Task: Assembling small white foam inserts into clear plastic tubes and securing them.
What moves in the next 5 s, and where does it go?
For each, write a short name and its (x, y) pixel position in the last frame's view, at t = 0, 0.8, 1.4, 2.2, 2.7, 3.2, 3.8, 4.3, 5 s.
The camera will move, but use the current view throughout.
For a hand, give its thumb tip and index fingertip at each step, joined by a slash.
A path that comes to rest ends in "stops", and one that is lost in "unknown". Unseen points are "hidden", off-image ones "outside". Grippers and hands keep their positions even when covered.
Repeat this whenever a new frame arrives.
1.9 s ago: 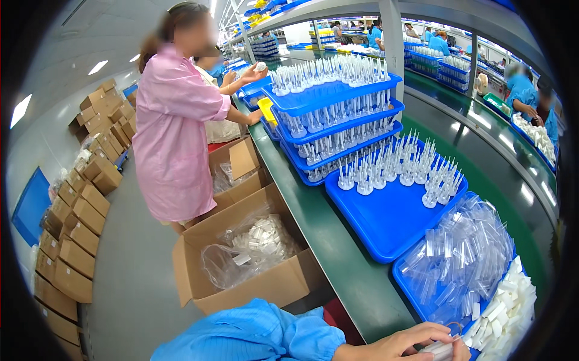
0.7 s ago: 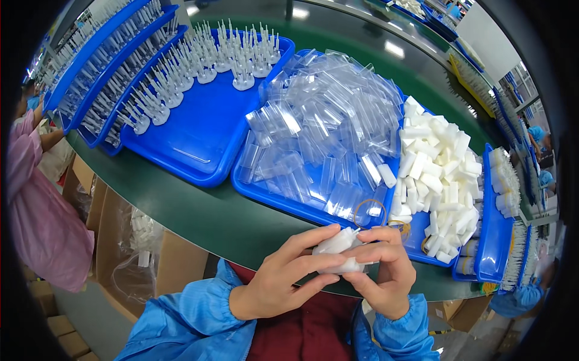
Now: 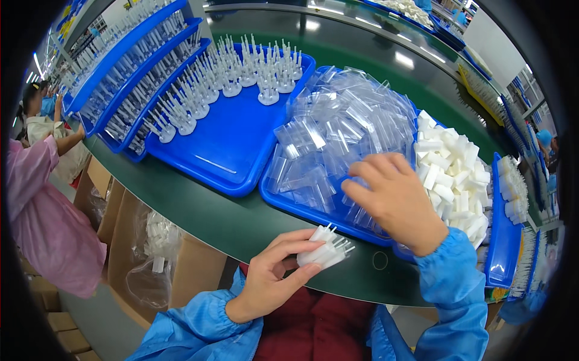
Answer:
white foam insert assembly on pronged base: (324, 250) (343, 254) (359, 252) (379, 259) (376, 257) (375, 262) (322, 231) (297, 229) (330, 242)
clear plastic tube: hidden (374, 246) (368, 231) (384, 262) (383, 259) hidden hidden hidden hidden
left hand: (315, 268)/(321, 242) (341, 269)/(346, 251) (357, 268)/(359, 249) (365, 286)/(375, 248) (361, 271)/(360, 231) (350, 263)/(356, 232) (314, 244)/(314, 214) (290, 239)/(291, 213) (323, 255)/(329, 235)
right hand: (365, 196)/(355, 188) (376, 250)/(390, 232) (374, 246)/(382, 226) (370, 276)/(402, 238) (366, 275)/(395, 241) (377, 285)/(414, 260) (359, 264)/(378, 234) (338, 215)/(340, 212) (390, 237)/(400, 190)

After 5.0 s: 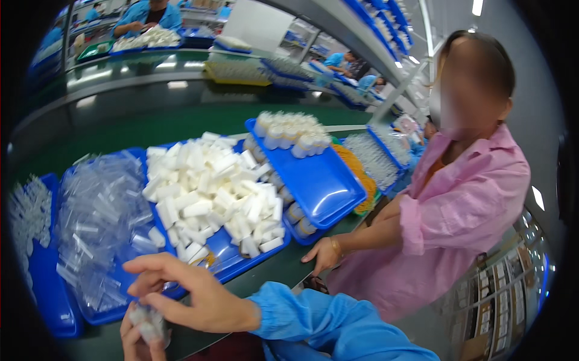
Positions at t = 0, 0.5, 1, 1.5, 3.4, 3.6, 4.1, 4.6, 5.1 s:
white foam insert assembly on pronged base: (148, 323) (191, 314) (199, 314) (194, 310) (158, 325) (135, 326) (135, 323) (166, 315) (187, 314)
clear plastic tube: (152, 287) (215, 283) (217, 300) (215, 296) hidden hidden hidden hidden hidden
clear plastic tube: hidden hidden hidden hidden hidden hidden hidden (177, 277) (203, 297)
left hand: (154, 336)/(143, 320) (204, 327)/(189, 306) (209, 325)/(199, 305) (207, 319)/(195, 302) (171, 339)/(150, 320) (135, 335)/(127, 321) (143, 337)/(136, 324) (176, 330)/(162, 312) (195, 326)/(183, 307)
right hand: (154, 302)/(130, 262) (221, 292)/(217, 251) (222, 306)/(226, 278) (220, 301)/(219, 272) (177, 292)/(155, 270) (126, 268)/(124, 258) (125, 267)/(121, 256) (177, 274)/(170, 245) (201, 297)/(201, 274)

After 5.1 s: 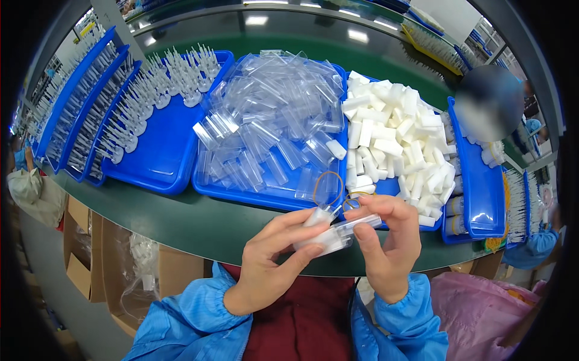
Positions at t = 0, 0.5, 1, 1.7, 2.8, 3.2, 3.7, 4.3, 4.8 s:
white foam insert assembly on pronged base: (321, 234) (332, 233) (339, 231) (349, 235) (329, 271) (303, 255) (282, 212) (279, 187) (300, 207)
clear plastic tube: (356, 226) (360, 237) (354, 228) (356, 239) hidden hidden hidden hidden hidden
left hand: (318, 249)/(323, 225) (328, 244)/(334, 224) (330, 247)/(339, 223) (329, 261)/(328, 212) (343, 297)/(353, 268) (331, 274)/(316, 252) (308, 234)/(298, 229) (312, 201)/(303, 194) (323, 239)/(313, 231)
right hand: (355, 224)/(371, 203) (358, 235)/(376, 221) (351, 237)/(365, 209) (331, 254)/(365, 207) (323, 283)/(329, 253) (364, 207)/(366, 192) (369, 174)/(377, 173) (386, 242)/(363, 239) (371, 251)/(377, 235)

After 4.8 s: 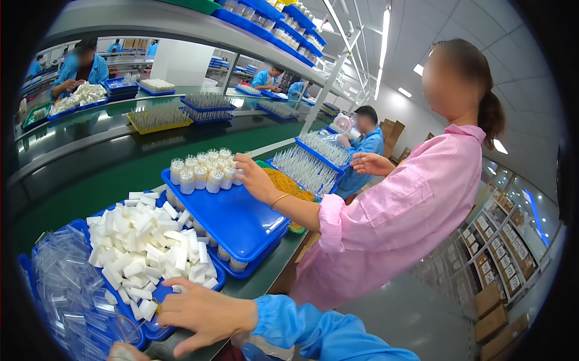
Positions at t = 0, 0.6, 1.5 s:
white foam insert assembly on pronged base: (123, 355) outside outside
yellow rubber band: hidden (163, 344) outside
left hand: outside outside outside/(116, 360)
right hand: (177, 349)/(173, 335) (155, 341)/(133, 289) (174, 360)/(125, 326)

